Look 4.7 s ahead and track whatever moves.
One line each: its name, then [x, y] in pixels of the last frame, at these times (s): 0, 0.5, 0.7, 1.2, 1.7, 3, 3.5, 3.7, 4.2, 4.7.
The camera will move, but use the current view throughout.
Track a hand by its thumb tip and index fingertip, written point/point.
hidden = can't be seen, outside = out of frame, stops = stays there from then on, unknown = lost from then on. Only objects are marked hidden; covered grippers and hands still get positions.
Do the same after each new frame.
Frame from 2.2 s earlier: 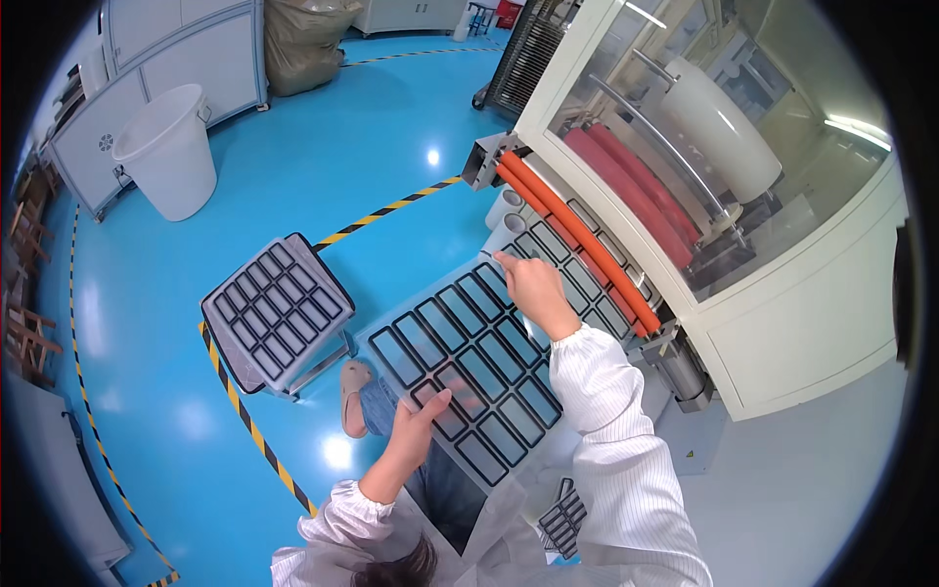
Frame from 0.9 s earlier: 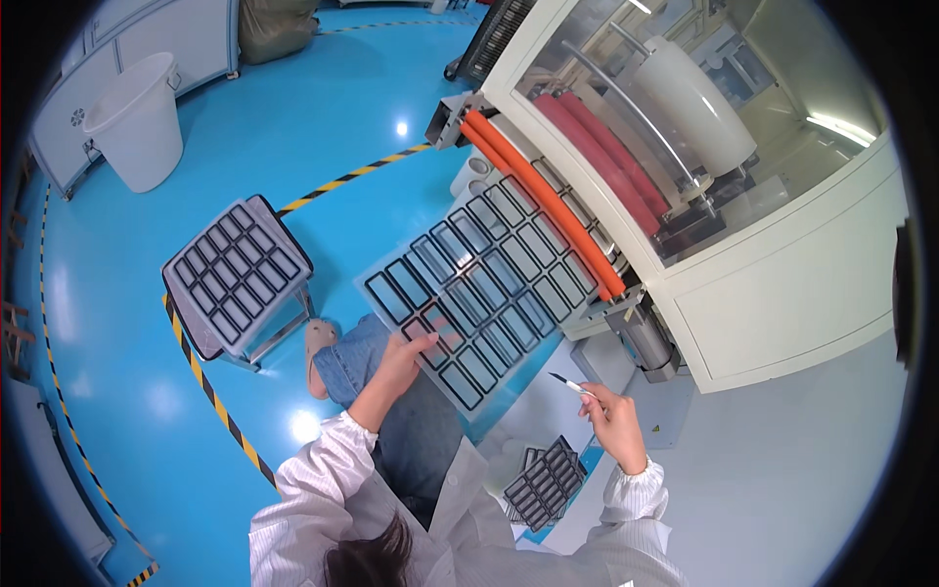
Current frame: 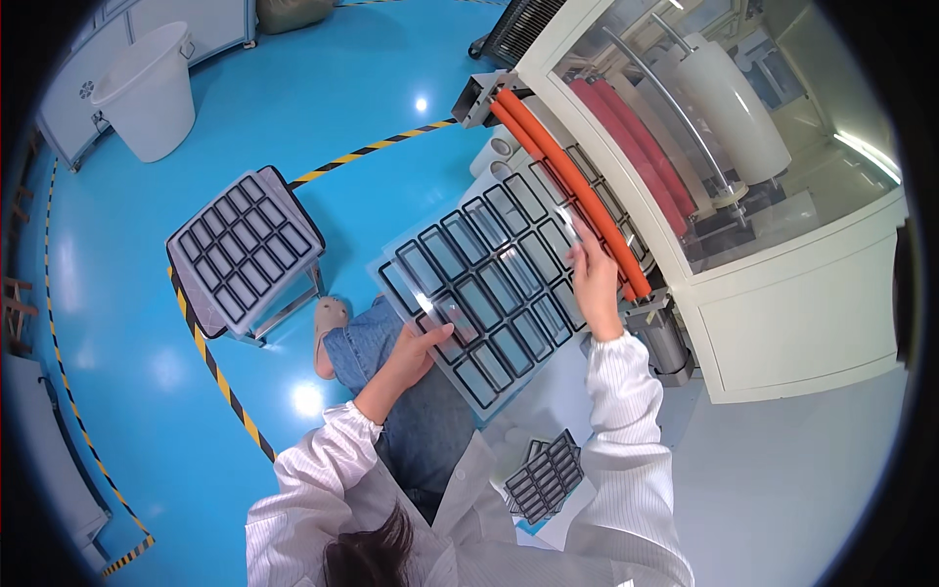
small white-handled knife: [566, 219] [527, 194] [512, 195] [493, 207] [604, 392] [599, 383] [592, 375] [582, 360] [545, 232] [493, 206]
stack of clear sheets with black frames: [475, 296] [464, 304] [453, 311] [442, 321] [436, 335] [465, 301] [465, 304] [467, 304] [461, 300] [441, 315]
left hand: [449, 328]/[451, 307] [445, 336]/[450, 322] [439, 341]/[446, 328] [425, 356]/[427, 339] [407, 368]/[411, 346] [423, 322]/[441, 309] [425, 331]/[434, 313] [426, 328]/[436, 314] [424, 338]/[429, 318] [410, 358]/[410, 338]
right hand: [578, 246]/[577, 218] [531, 208]/[525, 188] [522, 213]/[514, 190] [510, 228]/[495, 207] [624, 414]/[613, 392] [608, 397]/[605, 384] [600, 391]/[598, 376] [589, 375]/[588, 357] [551, 249]/[549, 224] [501, 221]/[493, 198]

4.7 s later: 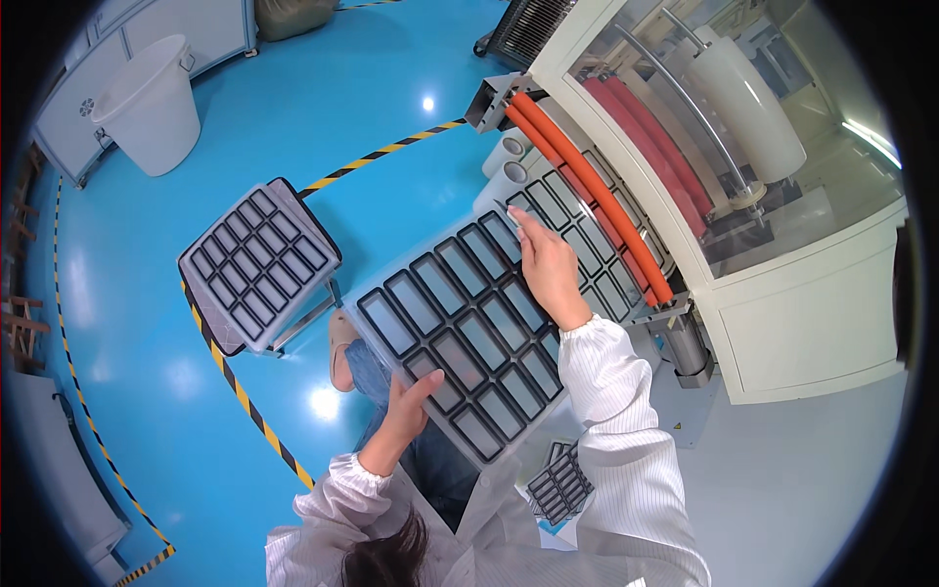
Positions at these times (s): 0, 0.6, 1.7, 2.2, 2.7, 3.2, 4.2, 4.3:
small white-handled knife: [515, 217] [480, 224] [573, 410] [581, 380] [584, 367] [541, 232] [548, 329] [550, 342]
stack of clear sheets with black frames: [465, 330] [442, 352] [416, 361] [423, 365] [494, 321] [478, 326] [443, 361] [439, 361]
left hand: [436, 375]/[435, 354] [415, 390]/[414, 365] [374, 388]/[381, 359] [391, 383]/[399, 358] [467, 340]/[468, 325] [451, 363]/[446, 336] [415, 397]/[410, 364] [411, 399]/[406, 366]
right hand: [523, 233]/[514, 209] [495, 244]/[483, 222] [589, 417]/[581, 412] [590, 388]/[573, 383] [599, 375]/[587, 373] [553, 245]/[546, 223] [561, 336]/[546, 316] [573, 359]/[558, 340]

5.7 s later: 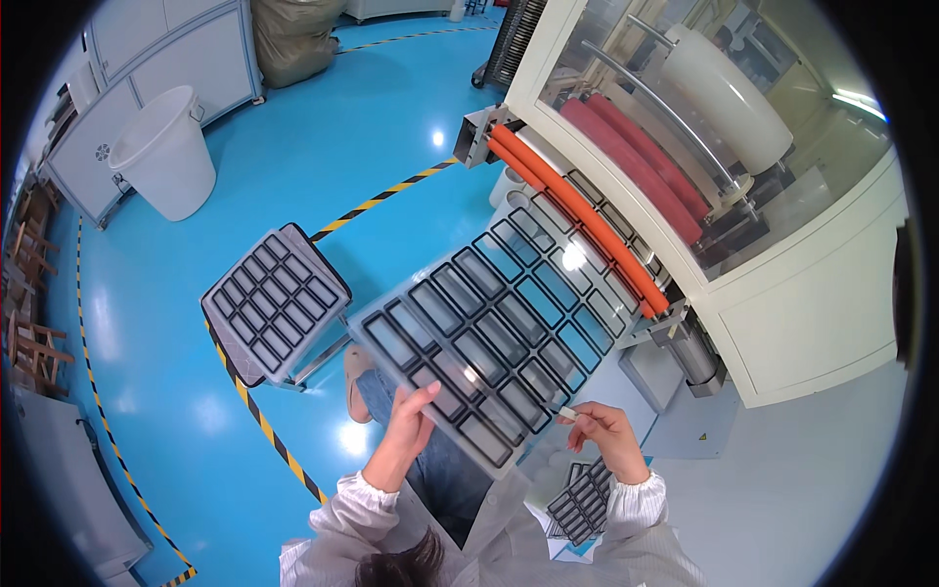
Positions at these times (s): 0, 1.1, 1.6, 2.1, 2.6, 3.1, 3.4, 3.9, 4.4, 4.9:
small white-handled knife: [568, 414] [505, 243] [476, 250] [546, 356] [617, 397] [613, 364] [628, 367] [631, 370] [606, 294] [536, 244]
stack of clear sheets with black frames: [458, 364] hidden [443, 369] [434, 392] [338, 337] [306, 296] [310, 292] [318, 300] stops
stack of clear sheets with black frames: hidden [565, 314] [565, 314] [565, 314] [565, 314] [565, 314] [565, 314] [565, 314] [541, 336] [526, 353]
right hand: [580, 418]/[565, 420] [517, 256]/[508, 238] [492, 264]/[479, 251] [569, 381]/[551, 361] [631, 402]/[622, 402] [622, 369]/[607, 369] [635, 371]/[618, 372] [639, 376]/[622, 378] [612, 306]/[606, 296] [544, 255]/[537, 239]

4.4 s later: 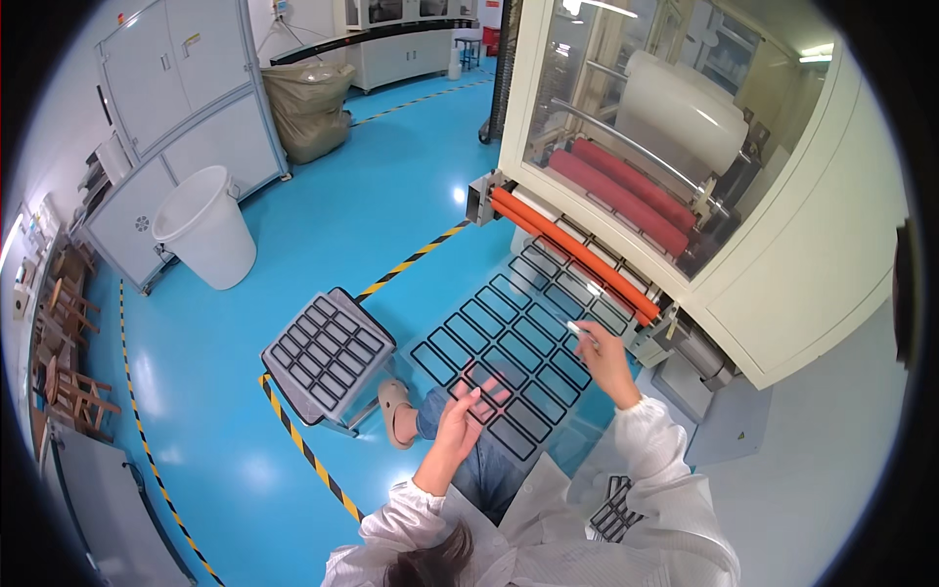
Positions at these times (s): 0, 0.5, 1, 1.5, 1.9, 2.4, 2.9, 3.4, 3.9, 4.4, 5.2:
small white-handled knife: [574, 327] [506, 294] [484, 299] [591, 414] [594, 399] [584, 418] [590, 338] [519, 283] [499, 287] [514, 320] [778, 333]
stack of clear sheets with black frames: [502, 364] [485, 376] [469, 390] [462, 405] [397, 409] [501, 360] [511, 352] [494, 368] [483, 384] [479, 396] [471, 404]
left hand: [475, 391]/[476, 366] [464, 401]/[465, 378] [453, 413]/[453, 389] [430, 432]/[431, 405] [357, 440]/[357, 416] [465, 376]/[477, 369] [496, 376]/[497, 362] [485, 393]/[486, 378] [474, 406]/[475, 391] [461, 421]/[460, 403] [445, 425]/[441, 405]
right hand: [580, 337]/[575, 329] [514, 302]/[506, 289] [499, 312]/[487, 298] [611, 423]/[598, 414] [604, 403]/[592, 407] [598, 419]/[583, 420] [599, 347]/[593, 338] [527, 289]/[520, 277] [510, 298]/[503, 288] [531, 332]/[516, 318] [753, 369]/[764, 382]

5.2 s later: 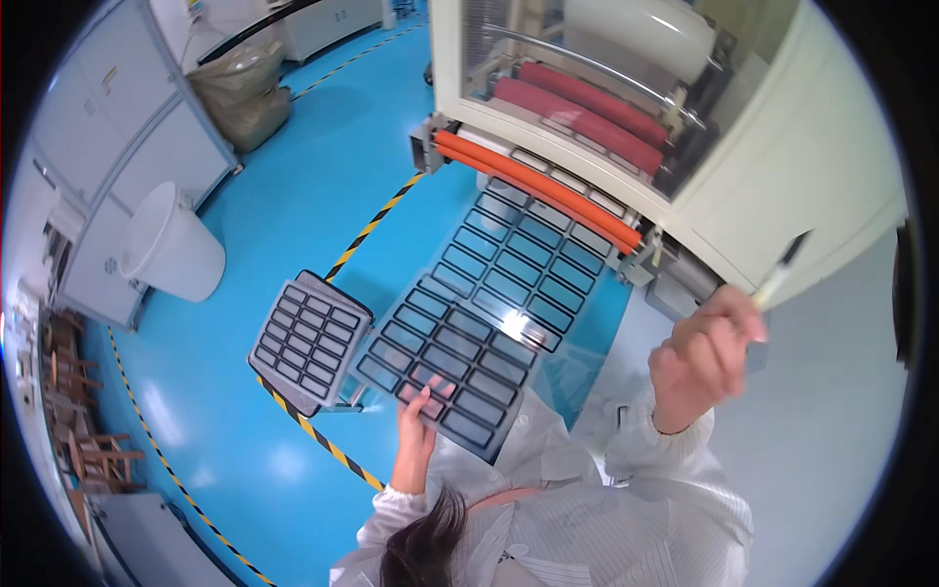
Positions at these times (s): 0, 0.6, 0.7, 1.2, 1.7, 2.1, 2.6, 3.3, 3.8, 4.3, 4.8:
small white-handled knife: [773, 279] hidden hidden hidden hidden [848, 410] [463, 269] [425, 271] [544, 344] [571, 308] [581, 328]
stack of clear sheets with black frames: [445, 368] [464, 329] [460, 327] [456, 329] [459, 341] [447, 352] [439, 361] [428, 366] [440, 363] [423, 391] [481, 300]
left hand: [427, 390]/[420, 369] [442, 360]/[433, 339] [438, 359]/[430, 339] [436, 356]/[442, 348] [424, 365]/[432, 355] [413, 384]/[421, 371] [417, 391]/[418, 376] [414, 389]/[414, 377] [414, 389]/[415, 381] [381, 420]/[379, 407] [455, 318]/[463, 312]
right hand: [745, 320]/[759, 339] [848, 416]/[848, 430] [834, 445]/[835, 454] [824, 452]/[828, 453] [817, 403]/[822, 398] [833, 384]/[837, 375] [475, 277]/[463, 258] [441, 280]/[427, 269] [556, 343]/[550, 342] [582, 304]/[574, 315] [596, 325]/[588, 333]

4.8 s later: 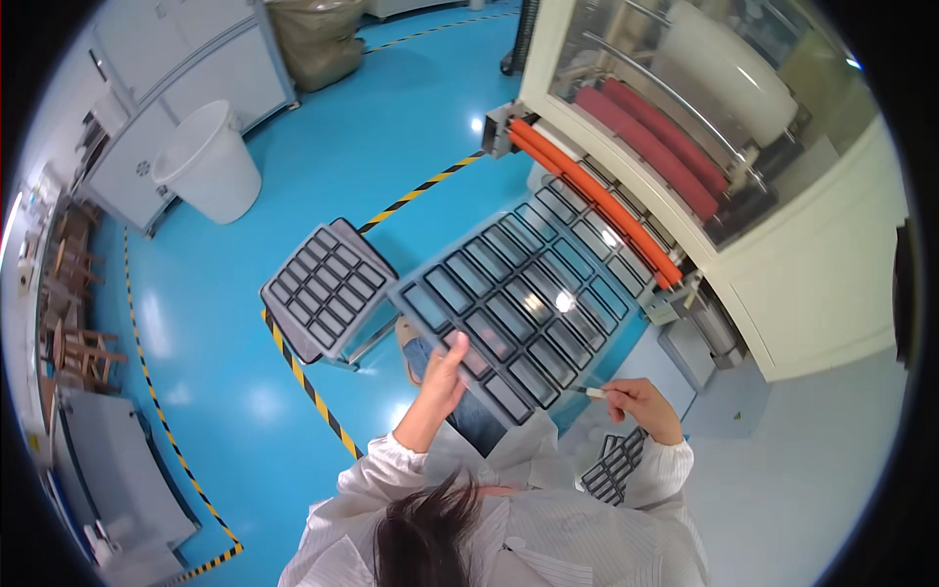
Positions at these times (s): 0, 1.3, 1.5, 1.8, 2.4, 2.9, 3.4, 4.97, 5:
small white-handled knife: [593, 392] [498, 233] [490, 233] [487, 241] [586, 373] [591, 329] [596, 322] [524, 277] [535, 290]
stack of clear sheets with black frames: [496, 323] [465, 336] [463, 338] [458, 341] [458, 346] [446, 337] [514, 300] [464, 332] [462, 334]
left hand: [459, 335]/[474, 328] [447, 363]/[450, 349] [444, 366]/[447, 351] [438, 366]/[440, 351] [428, 367]/[429, 352] [428, 353]/[423, 338] [495, 311]/[492, 303] [441, 361]/[440, 344] [440, 363]/[438, 345]
right hand: [609, 396]/[598, 400] [506, 243]/[499, 230] [500, 248]/[493, 233] [504, 260]/[490, 241] [593, 365]/[595, 363] [603, 333]/[595, 340] [608, 322]/[601, 328] [546, 287]/[531, 271] [557, 303]/[543, 287]

